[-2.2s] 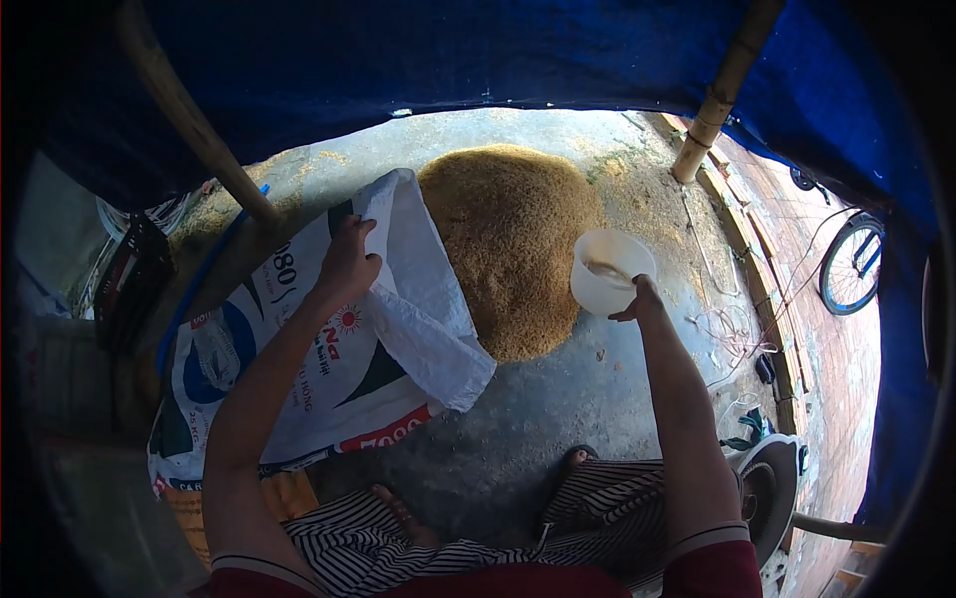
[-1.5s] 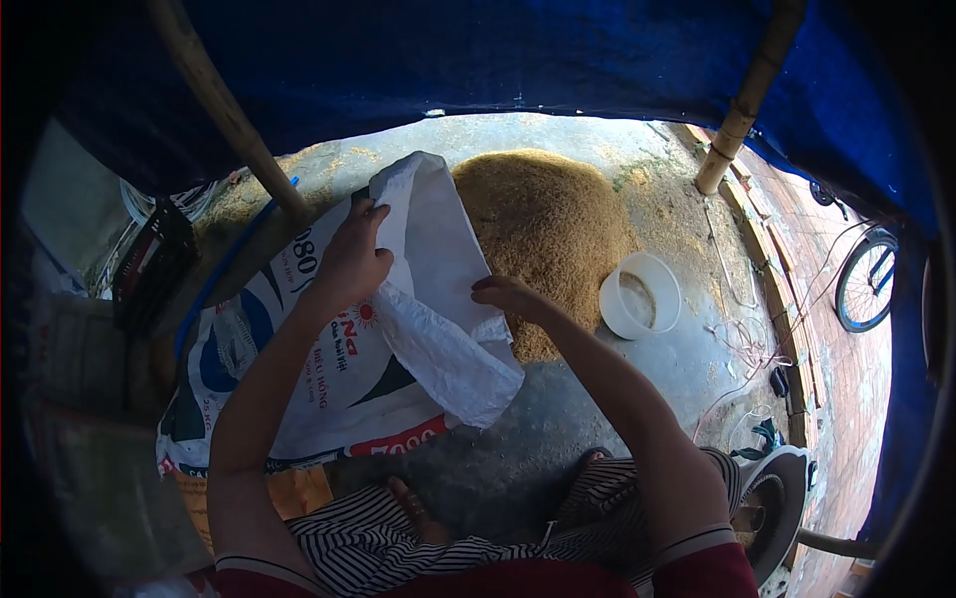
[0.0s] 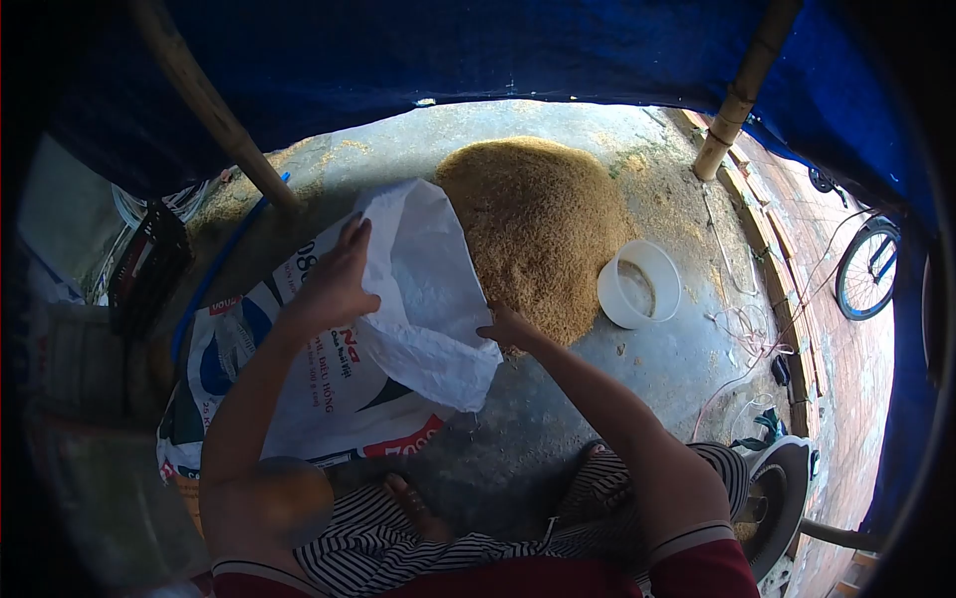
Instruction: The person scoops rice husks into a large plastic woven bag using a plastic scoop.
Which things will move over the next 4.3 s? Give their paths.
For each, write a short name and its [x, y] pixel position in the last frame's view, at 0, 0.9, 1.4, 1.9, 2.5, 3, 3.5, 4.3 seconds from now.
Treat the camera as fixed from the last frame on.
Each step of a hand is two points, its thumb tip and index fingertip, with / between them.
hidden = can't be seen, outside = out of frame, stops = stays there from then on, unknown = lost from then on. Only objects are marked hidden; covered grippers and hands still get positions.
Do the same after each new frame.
translucent white plastic scoop tub: [638, 286] [638, 286] [638, 286] [640, 283] [627, 238] [631, 232] [589, 264] [515, 257]
left hand: [373, 301]/[364, 223] [388, 312]/[391, 245] [433, 305]/[460, 265] [569, 283]/[545, 217] [541, 297]/[509, 233] [534, 301]/[511, 234] [573, 295]/[552, 243] [406, 275]/[408, 240]
right hand: [473, 337]/[490, 302] [433, 364]/[429, 366] [657, 285]/[685, 280] [648, 310]/[647, 320] [635, 255]/[670, 234] [621, 272]/[649, 223] [587, 277]/[627, 248] [569, 247]/[566, 234]

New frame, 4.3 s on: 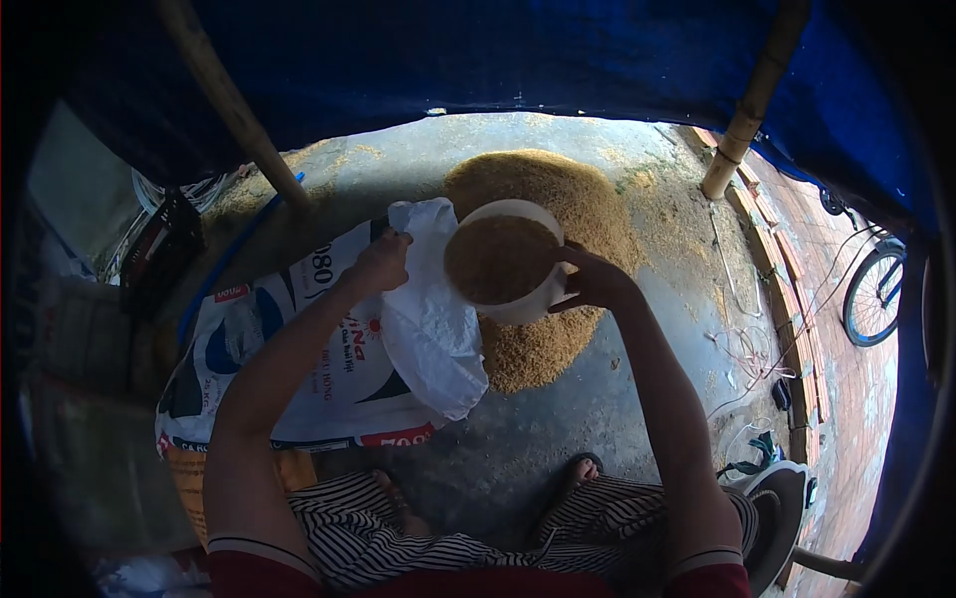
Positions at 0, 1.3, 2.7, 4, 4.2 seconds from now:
white printed woven bag: [332, 341] [295, 336] [341, 335] stops
translucent white plastic scoop tub: [506, 263] [351, 252] [555, 179] [559, 253] [553, 269]
left hand: [401, 275]/[406, 242] [283, 248]/[291, 202] [517, 365]/[486, 306] [514, 347]/[483, 293] [531, 340]/[512, 303]
right hand: [557, 254]/[560, 243] [364, 301]/[362, 239] [561, 204]/[544, 168] [561, 297]/[561, 236] [550, 310]/[566, 248]

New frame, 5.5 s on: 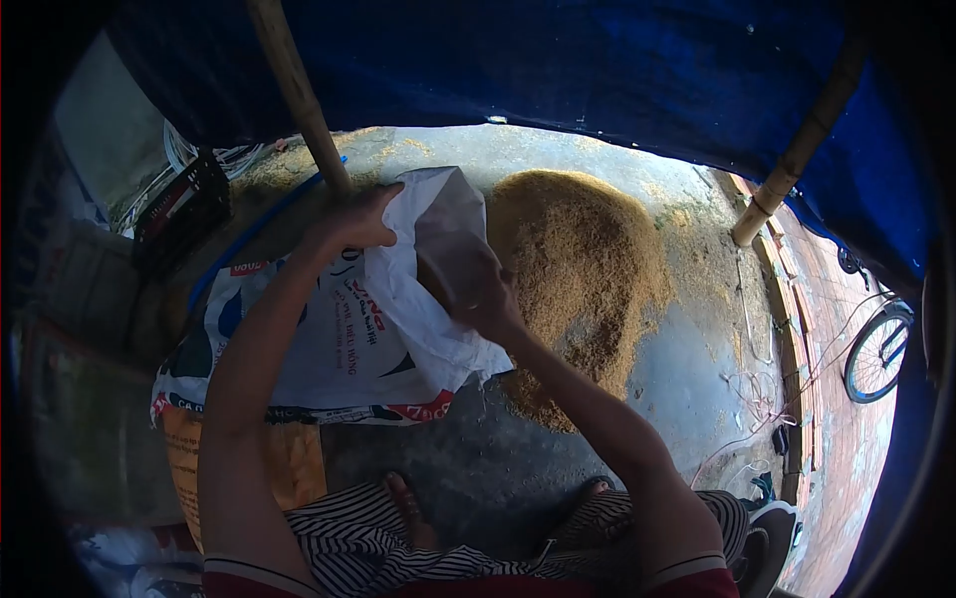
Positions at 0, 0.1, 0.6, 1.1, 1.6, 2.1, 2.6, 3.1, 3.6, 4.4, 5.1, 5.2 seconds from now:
white printed woven bag: [341, 321] [332, 326] [327, 329] [352, 319] [360, 327] [360, 327] [360, 327] [360, 327] [360, 327] [360, 327] [339, 330] [334, 331]
translucent white plastic scoop tub: [457, 274] [437, 267] [411, 260] [469, 247] [666, 218] [670, 228] [609, 243] [630, 259] [605, 284] [618, 296] [480, 297] [463, 290]
left hand: [390, 244]/[399, 191] [372, 251]/[382, 196] [349, 266]/[356, 201] [394, 234]/[407, 184] [592, 313]/[600, 244] [531, 314]/[527, 261] [523, 308]/[526, 270] [530, 350]/[517, 290] [529, 361]/[523, 297] [583, 284]/[587, 254] [417, 261]/[431, 205] [398, 260]/[416, 202]
right hand: [456, 310]/[481, 258] [433, 316]/[448, 255] [414, 314]/[404, 256] [477, 291]/[514, 228] [647, 239]/[693, 212] [655, 255]/[681, 219] [598, 273]/[608, 226] [622, 297]/[639, 243] [597, 318]/[605, 264] [635, 325]/[637, 309] [525, 290]/[528, 267] [481, 296]/[500, 258]

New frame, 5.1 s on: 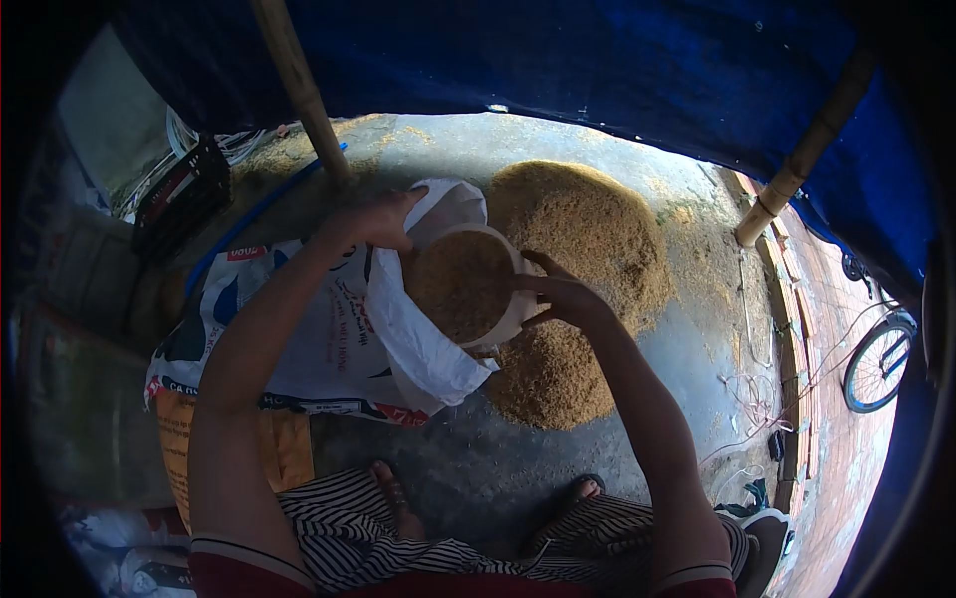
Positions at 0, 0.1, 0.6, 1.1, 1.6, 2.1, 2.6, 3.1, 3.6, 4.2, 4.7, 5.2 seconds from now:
white printed woven bag: [329, 317] [324, 318] [315, 315] [329, 311] [338, 303] [347, 298] [345, 298] [364, 314] [364, 314] [364, 314] [364, 314] [325, 319]
translucent white plastic scoop tub: [469, 287] [451, 279] [395, 252] [416, 241] [570, 182] [516, 196] [558, 260] [646, 259] [662, 273] [601, 308] [607, 292] [469, 263]
left hand: [404, 248]/[421, 192] [385, 247]/[406, 189] [346, 244]/[361, 180] [357, 237]/[375, 181] [382, 230]/[392, 182] [370, 234]/[386, 183] [379, 231]/[393, 187] [562, 376]/[586, 305] [555, 407]/[542, 341] [574, 349]/[549, 298] [536, 265]/[543, 231] [373, 234]/[395, 192]
right hand: [514, 281]/[520, 257] [469, 286]/[491, 247] [397, 301]/[390, 241] [435, 297]/[438, 228] [560, 216]/[602, 170] [500, 228]/[483, 204] [554, 297]/[533, 262] [646, 300]/[660, 244] [651, 304]/[670, 253] [614, 324]/[638, 277] [651, 297]/[645, 283] [480, 269]/[516, 229]

